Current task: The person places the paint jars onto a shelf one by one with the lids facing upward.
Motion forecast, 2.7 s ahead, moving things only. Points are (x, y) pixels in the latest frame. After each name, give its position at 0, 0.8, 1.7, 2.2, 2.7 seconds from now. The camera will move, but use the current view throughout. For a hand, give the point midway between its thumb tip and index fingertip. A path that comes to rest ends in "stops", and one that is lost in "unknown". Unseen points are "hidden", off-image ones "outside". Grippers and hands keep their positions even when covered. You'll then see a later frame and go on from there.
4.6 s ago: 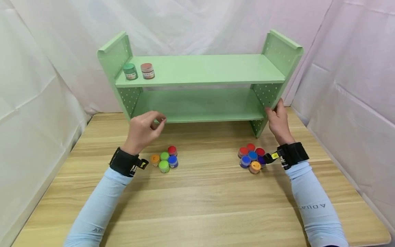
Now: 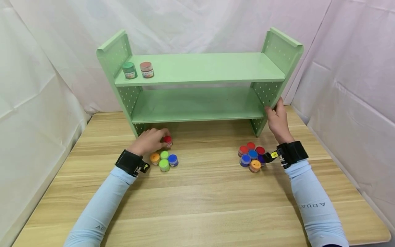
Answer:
red paint jar: (168, 141) (171, 135) (174, 128) (174, 119) (174, 110)
left hand: (169, 143) (173, 136) (175, 128) (175, 120) (174, 109)

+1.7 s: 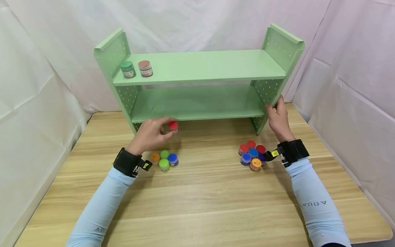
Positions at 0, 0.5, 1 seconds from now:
red paint jar: (173, 127) (174, 119) (173, 109)
left hand: (175, 127) (175, 120) (174, 108)

